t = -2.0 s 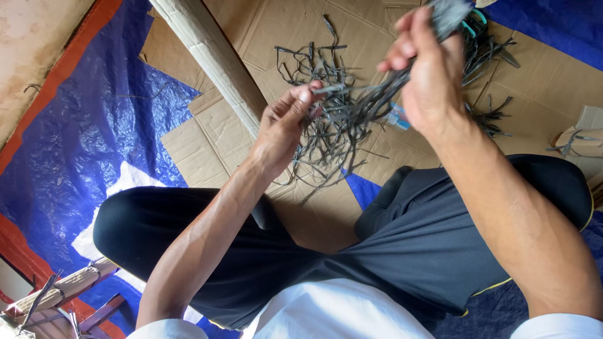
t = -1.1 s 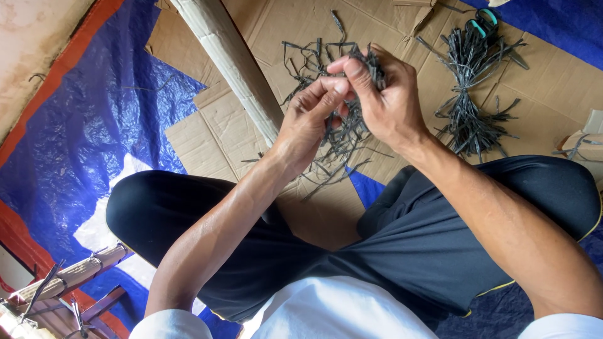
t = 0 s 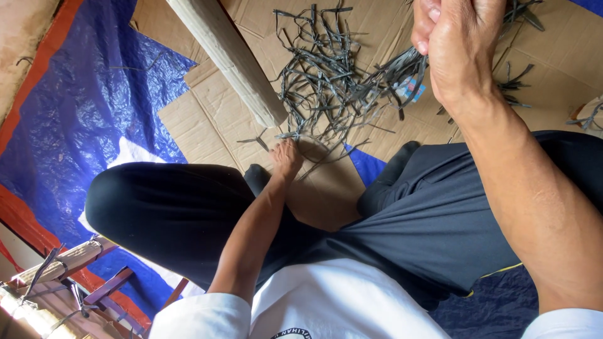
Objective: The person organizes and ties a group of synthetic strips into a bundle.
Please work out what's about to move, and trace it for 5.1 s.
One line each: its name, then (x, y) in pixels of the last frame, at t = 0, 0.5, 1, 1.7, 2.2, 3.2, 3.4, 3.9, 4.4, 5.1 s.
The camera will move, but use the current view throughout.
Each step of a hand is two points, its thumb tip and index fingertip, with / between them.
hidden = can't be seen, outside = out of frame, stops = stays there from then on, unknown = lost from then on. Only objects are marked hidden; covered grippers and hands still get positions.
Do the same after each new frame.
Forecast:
untied bundle of gray plastic strips: (410, 64) (412, 63) (415, 61) (382, 59) (396, 45) (365, 84) (379, 66) (408, 45) (391, 49) (345, 74)
gray plastic strip: hidden hidden (338, 73) (347, 28) (365, 56) hidden hidden hidden hidden hidden
wide gray plastic strip: hidden hidden hidden (306, 51) (312, 85) (310, 77) (333, 99) (355, 107) hidden hidden
left hand: (295, 147)/(292, 142) (312, 162)/(317, 148) (346, 82)/(341, 88) (323, 65)/(312, 73) (329, 96)/(317, 96) (309, 102)/(307, 104) (325, 128)/(313, 130) (329, 143)/(318, 136) (359, 131)/(344, 108) (298, 13)/outside
right hand: outside/(437, 23) outside/(437, 26) outside/(448, 9) outside/(357, 17) outside (372, 23)/(336, 43) (399, 2)/(359, 13) outside outside/(363, 11) (326, 50)/(317, 73)

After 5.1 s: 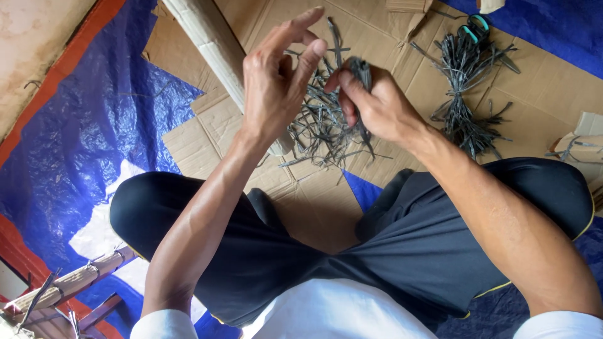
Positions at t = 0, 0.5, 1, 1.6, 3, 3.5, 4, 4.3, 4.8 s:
untied bundle of gray plastic strips: (358, 94) (355, 99) (383, 84) (365, 102) (549, 57) (557, 49) (450, 36) (394, 52) (375, 79)
gray plastic strip: hidden (321, 68) (283, 82) (344, 68) hidden hidden hidden hidden hidden
gray plastic strip: hidden hidden hidden hidden (355, 35) (369, 47) outside (351, 23) (375, 46)
left hand: (326, 41)/(316, 5) (337, 65)/(338, 56) (273, 20)/(280, 30) (335, 83)/(333, 83) (361, 74)/(349, 62) (366, 69)/(364, 60) (385, 20)/(385, 10) (359, 63)/(357, 52) (356, 89)/(354, 79)
right hand: (343, 73)/(332, 93) (338, 79)/(324, 95) (362, 66)/(381, 86) (373, 52)/(344, 60) (591, 7)/(545, 50) (575, 16)/(535, 55) (432, 3)/(421, 19) (373, 25)/(371, 44) (392, 22)/(376, 43)

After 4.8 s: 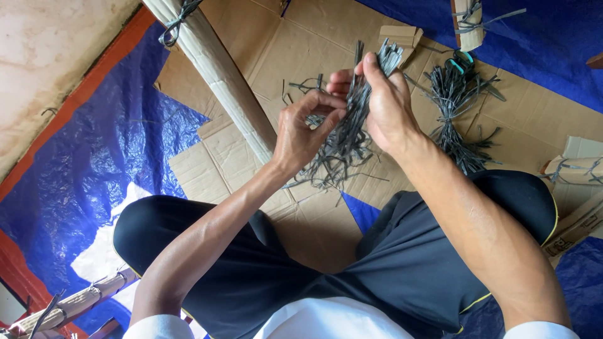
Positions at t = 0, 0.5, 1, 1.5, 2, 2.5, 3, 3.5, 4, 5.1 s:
untied bundle of gray plastic strips: (358, 104) (369, 89) (385, 94) (424, 97) (405, 106) (399, 100) (393, 105) (385, 99) (390, 97) (401, 106)
gray plastic strip: hidden hidden hidden hidden (313, 158) (358, 72) (339, 53) hidden hidden hidden
left hand: (342, 113)/(340, 104) (356, 107)/(346, 69) (383, 111)/(381, 129) (305, 160)/(300, 153) (316, 160)/(313, 156) (337, 80)/(343, 74) (321, 65)/(323, 56) (341, 123)/(347, 114) (341, 130)/(348, 123) (305, 168)/(301, 148)
right hand: (371, 55)/(358, 72) (368, 49)/(349, 57) (388, 44)/(374, 63) (467, 39)/(475, 72) (423, 45)/(432, 81) (393, 46)/(386, 77) (406, 47)/(382, 68) (406, 40)/(389, 52) (415, 39)/(410, 52) (419, 47)/(428, 70)

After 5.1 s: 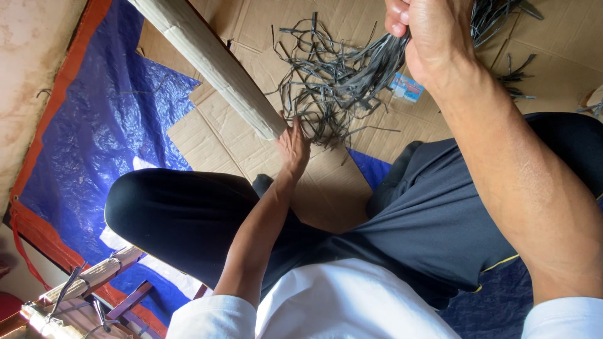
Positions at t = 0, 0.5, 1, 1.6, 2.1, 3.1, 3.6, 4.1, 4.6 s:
untied bundle of gray plastic strips: (388, 55) (383, 56) (383, 42) (342, 37) (358, 40) (410, 42) (361, 15) (355, 22) (363, 52)
gray plastic strip: hidden (306, 117) (311, 42) (300, 30) hidden hidden hidden hidden hidden
gray plastic strip: hidden hidden hidden hidden hidden (325, 92) (317, 27) (294, 9) (253, 4)
left hand: (301, 137)/(295, 115) (323, 131)/(317, 131) (298, 48)/(298, 44) (289, 21)/(292, 9) (355, 58)/outside (329, 100)/(330, 97) (290, 25)/(308, 19) (285, 17)/outside (287, 21)/outside
right hand: outside/(418, 1) outside/(407, 3) outside/(361, 2) (321, 28)/(321, 34) outside/(351, 29) outside/(435, 1) outside (315, 2)/(331, 22) outside

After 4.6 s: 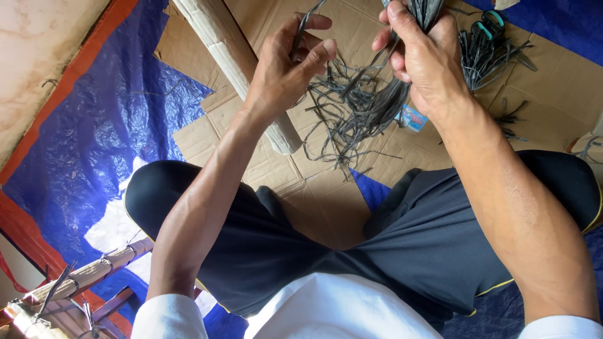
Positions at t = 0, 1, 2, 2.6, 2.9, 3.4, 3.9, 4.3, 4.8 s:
untied bundle of gray plastic strips: (396, 80) (395, 70) (364, 71) (350, 63) (323, 65) (313, 80) (373, 65) (389, 62) (380, 62)
gray plastic strip: (303, 26) (324, 23) (307, 29) (322, 49) (291, 42) hidden hidden hidden hidden
left hand: (333, 45)/(327, 18) (313, 19)/(310, 14) (297, 11)/(291, 9) (327, 39)/(314, 26) (293, 37)/(279, 22) (287, 38)/(279, 19) (344, 94)/(339, 76) (342, 148)/(333, 129) (334, 114)/(338, 106)
right hand: (394, 5)/(385, 21) (372, 27)/(363, 36) (335, 63)/(337, 71) (333, 54)/(326, 69) (302, 57)/(296, 69) (291, 63)/(275, 77) (350, 19)/(345, 46) (366, 28)/(370, 52) (359, 35)/(365, 61)

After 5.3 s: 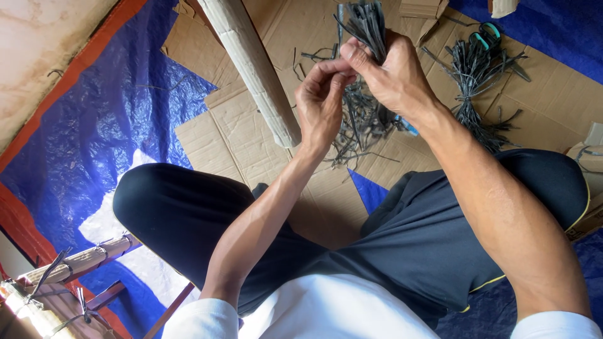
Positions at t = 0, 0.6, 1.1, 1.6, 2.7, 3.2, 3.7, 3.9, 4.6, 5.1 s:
untied bundle of gray plastic strips: (369, 61) (420, 80) (424, 87) (416, 94) (424, 84) (452, 92) (441, 94) (421, 94) (427, 79) (423, 83)
gray plastic strip: hidden hidden hidden hidden hidden hidden (341, 106) (362, 72) (400, 95) hidden
left hand: (343, 70)/(350, 64) (341, 117)/(350, 106) (322, 151)/(315, 127) (347, 98)/(349, 92) (366, 111)/(365, 104) (338, 160)/(338, 148) (341, 118)/(341, 114) (352, 97)/(351, 89) (372, 119)/(371, 112) (368, 97)/(368, 87)
right hand: (346, 51)/(352, 56) (446, 16)/(428, 55) (432, 21)/(421, 44) (421, 27)/(420, 67) (457, 11)/(434, 28) (483, 16)/(462, 45) (449, 16)/(429, 50) (412, 42)/(401, 65) (449, 19)/(426, 25) (459, 17)/(430, 37)

